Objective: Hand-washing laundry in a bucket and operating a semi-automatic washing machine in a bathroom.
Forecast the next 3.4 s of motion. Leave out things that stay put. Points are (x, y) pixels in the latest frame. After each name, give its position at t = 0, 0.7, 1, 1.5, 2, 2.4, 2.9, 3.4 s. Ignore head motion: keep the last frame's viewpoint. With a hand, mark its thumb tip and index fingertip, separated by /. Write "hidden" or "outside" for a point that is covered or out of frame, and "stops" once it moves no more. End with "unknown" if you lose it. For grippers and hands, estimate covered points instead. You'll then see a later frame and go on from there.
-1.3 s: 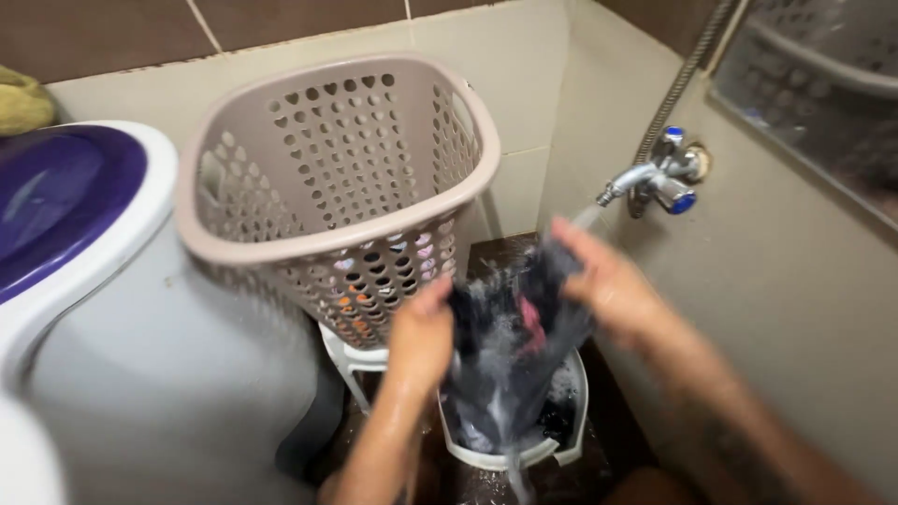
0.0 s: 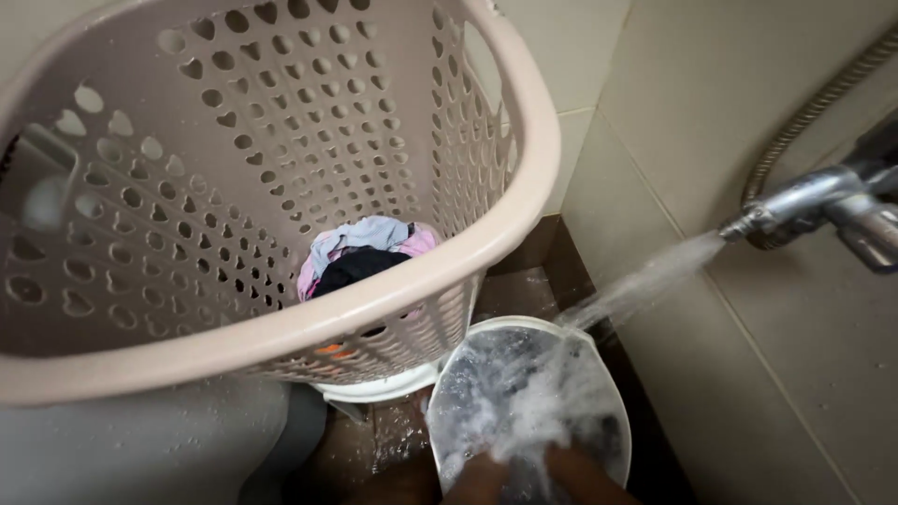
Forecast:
dark gray wet garment: (522, 428) (594, 425) (780, 263) (517, 440) (511, 461) (515, 409) (545, 432) (546, 452)
left hand: (498, 468)/(496, 453) (604, 457)/(448, 328) (528, 362)/(530, 326) (499, 443)/(489, 402) (492, 436)/(495, 409) (454, 411)/(473, 371) (484, 360)/(511, 339) (500, 417)/(527, 391)
right hand: (531, 493)/(536, 443) (656, 259)/(615, 198) unknown

